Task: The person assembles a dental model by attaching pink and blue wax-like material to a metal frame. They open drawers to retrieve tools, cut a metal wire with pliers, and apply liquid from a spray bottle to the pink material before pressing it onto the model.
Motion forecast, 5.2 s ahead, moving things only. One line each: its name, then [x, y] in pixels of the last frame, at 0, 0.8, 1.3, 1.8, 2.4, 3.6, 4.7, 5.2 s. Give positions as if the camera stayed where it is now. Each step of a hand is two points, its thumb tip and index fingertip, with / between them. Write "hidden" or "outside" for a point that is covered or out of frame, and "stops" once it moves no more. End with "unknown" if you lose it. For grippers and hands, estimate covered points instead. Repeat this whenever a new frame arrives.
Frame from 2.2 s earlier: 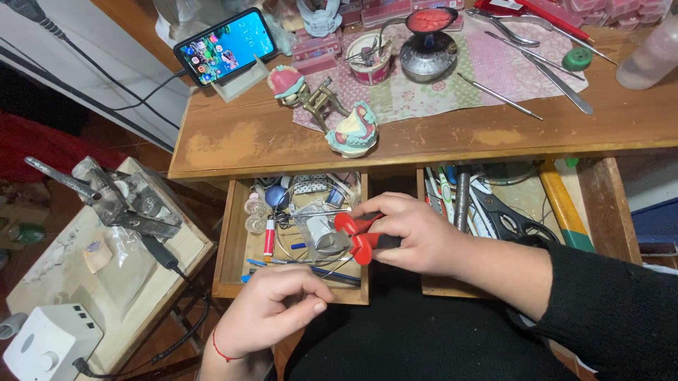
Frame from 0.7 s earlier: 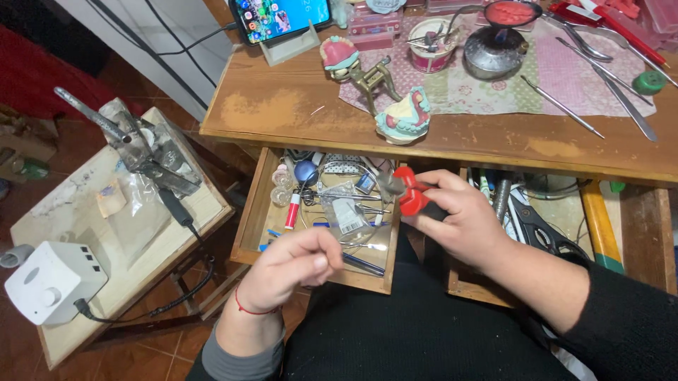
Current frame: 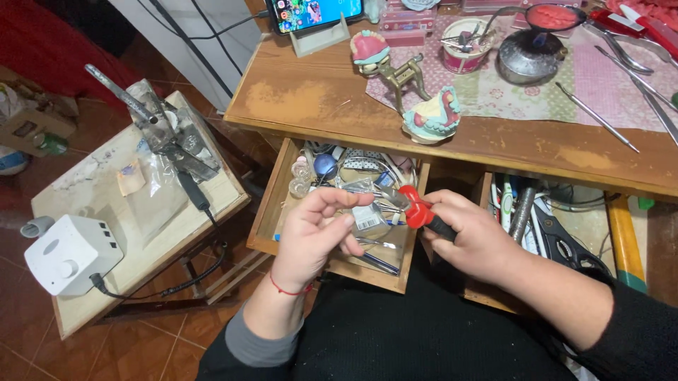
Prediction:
red and black cutting pliers: [416, 208] [415, 223] [415, 223] [415, 223] [414, 241] [417, 243] [439, 213] [421, 229]
coil of thin metal wire: [360, 203] [366, 216] [370, 213] [372, 212] [372, 221] [287, 84] [371, 229] [372, 229]
left hand: [348, 216]/[350, 197] [370, 223]/[377, 195] [378, 227]/[388, 199] [377, 230]/[388, 202] [394, 241]/[395, 245] [334, 104]/[330, 108] [378, 263]/[388, 257] [392, 281]/[403, 263]
right hand: [425, 239]/[429, 236] [449, 250]/[423, 243] [447, 251]/[426, 250] [446, 249]/[428, 249] [429, 236]/[416, 214] [429, 229]/[423, 217] [435, 232]/[436, 218] [438, 241]/[432, 230]

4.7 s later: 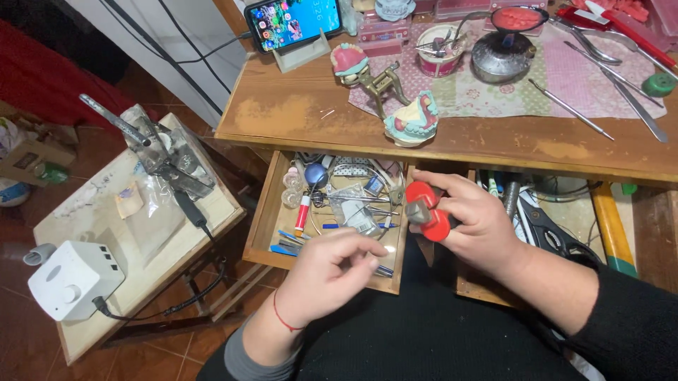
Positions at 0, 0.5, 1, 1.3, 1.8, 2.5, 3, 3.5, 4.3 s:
red and black cutting pliers: [426, 212] [410, 228] [418, 225] [417, 226] [421, 212] [421, 202] [402, 226] [401, 224] [403, 233]
coil of thin metal wire: [360, 231] [360, 231] [361, 229] [357, 226] [355, 234] [336, 208] [362, 209] stops
left hand: [369, 263]/[378, 257] [383, 280]/[393, 262] [369, 252]/[363, 237] [351, 238]/[350, 232] [357, 263]/[355, 264] [306, 216]/[312, 195] [353, 234]/[362, 209] [359, 232]/[371, 207] [366, 233]/[370, 224]
right hand: [423, 230]/[424, 217] [428, 239]/[420, 229] [413, 228]/[424, 229] [414, 232]/[425, 232] [417, 227]/[428, 225] [440, 228]/[419, 209] [438, 251]/[401, 229] [433, 248]/[411, 249] [432, 245]/[403, 203]

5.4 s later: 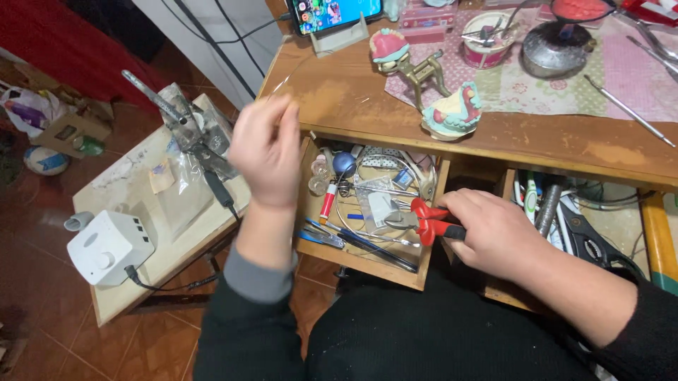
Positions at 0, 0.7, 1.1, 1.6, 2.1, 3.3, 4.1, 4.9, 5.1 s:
red and black cutting pliers: [426, 222] [437, 215] [520, 187] [630, 248] [630, 250] hidden hidden hidden hidden
coil of thin metal wire: [291, 85] [306, 84] [383, 207] [384, 201] [360, 195] hidden hidden hidden hidden
wooden drawer with small dental supplies: [366, 210] [366, 210] [366, 210] [366, 210] [332, 202] [382, 162] stops
wooden drawer with scissors and hammer: [588, 238] [588, 238] [588, 238] [588, 238] [593, 251] [617, 181] stops
thin metal wax carver: [629, 111] [629, 111] [629, 111] [629, 111] [629, 111] [628, 101] hidden outside outside
pink and white plaster-filled cup: [486, 40] [486, 40] [486, 40] [486, 40] [486, 40] [486, 40] [506, 39] [510, 27] [510, 26]
left hand: [290, 103]/[288, 102] [322, 91]/[327, 75] [368, 237]/[376, 226] [386, 261]/[375, 248] [310, 268]/[322, 262] [382, 151]/[384, 141] [501, 67]/outside [491, 57]/outside [493, 57]/outside
right hand: [447, 232]/[440, 210] [461, 228]/[454, 199] [540, 236]/[534, 184] [632, 289]/[657, 249] [609, 351]/[666, 259] [659, 113]/[658, 99] [554, 86]/[609, 24] [559, 77]/[604, 11] [557, 81]/[610, 11]

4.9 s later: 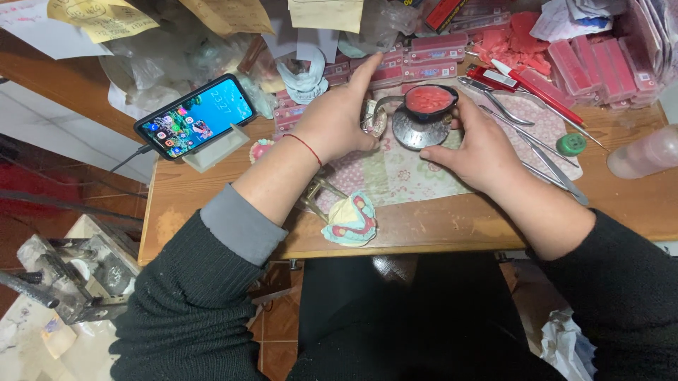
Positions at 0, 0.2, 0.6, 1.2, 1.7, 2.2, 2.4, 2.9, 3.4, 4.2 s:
brass articulator with dental casts: [316, 194] [316, 194] [316, 194] [319, 190] [310, 187] [316, 188] [312, 190] [312, 190] [325, 189] [350, 197]
pink wax denture plate: [261, 150] [261, 150] [261, 150] [261, 150] [261, 150] [261, 150] [261, 150] [261, 150] [271, 156] [295, 181]
left hand: [364, 149]/[378, 52] [365, 148]/[376, 51] [366, 150]/[376, 54] [366, 235]/[373, 211] [351, 245]/[353, 237] [345, 251]/[344, 244] [344, 251]/[343, 245] [291, 251]/[297, 239] [259, 158]/[249, 150] [286, 186]/[297, 178]
right hand: [428, 159]/[447, 95] [428, 161]/[452, 93] [428, 160]/[451, 94] [387, 211]/[364, 177] [414, 206]/[449, 156] [541, 257]/[619, 211] [664, 278]/outside [583, 249]/[591, 246] [374, 262]/[378, 182] [403, 257]/[409, 170]

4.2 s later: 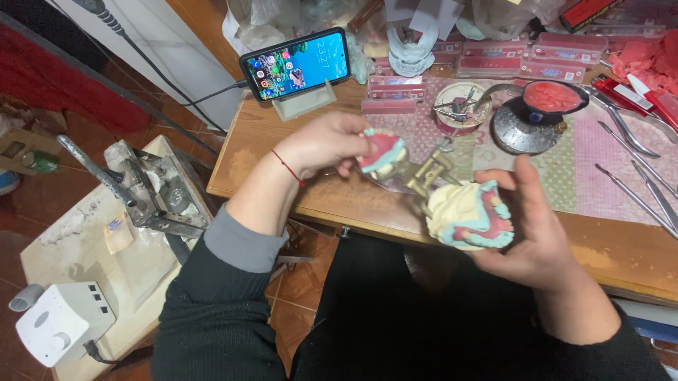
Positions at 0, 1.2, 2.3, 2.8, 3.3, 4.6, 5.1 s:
brass articulator with dental casts: [428, 177] [505, 199] stops
pink wax denture plate: [378, 147] [432, 180] [444, 179] [435, 175] [420, 151] [511, 150] [458, 143]
translucent plastic torch bottle: outside outside outside outside outside [617, 147] [607, 152]
left hand: [368, 150]/[379, 145] [431, 216]/[425, 186] [430, 204]/[430, 192] [425, 194]/[421, 185] [397, 157]/[409, 148] [509, 149]/[499, 157] [441, 154]/[447, 153]
right hand: [471, 250]/[516, 159] [590, 249]/[648, 162] outside outside outside [611, 172]/[593, 124] [597, 178]/[608, 148]

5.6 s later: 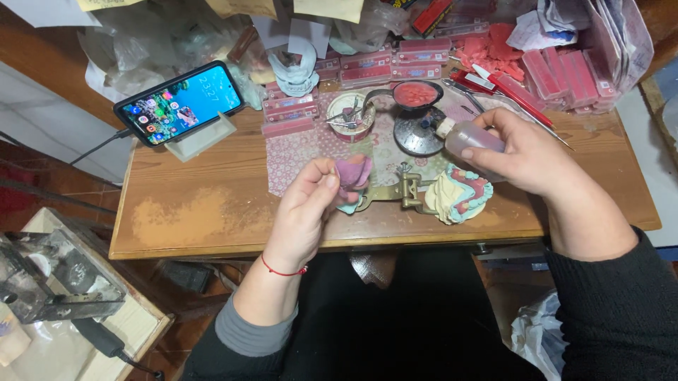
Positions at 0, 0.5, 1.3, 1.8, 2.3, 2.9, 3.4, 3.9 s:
translucent plastic torch bottle: [472, 142] [470, 143] [470, 143] [475, 143] [477, 148] [478, 148] [505, 156] [427, 194]
left hand: [334, 182]/[344, 172] [329, 176]/[349, 167] [334, 184]/[341, 177] [333, 188]/[339, 178] [329, 193]/[332, 178] [325, 195]/[328, 181] [326, 195]/[327, 176] [343, 184]/[348, 168]
right hand: [469, 157]/[474, 133] [470, 157]/[472, 136] [469, 156]/[471, 135] [477, 155]/[476, 136] [479, 157]/[478, 133] [480, 156]/[477, 136] [511, 164]/[507, 135] [419, 232]/[428, 168]

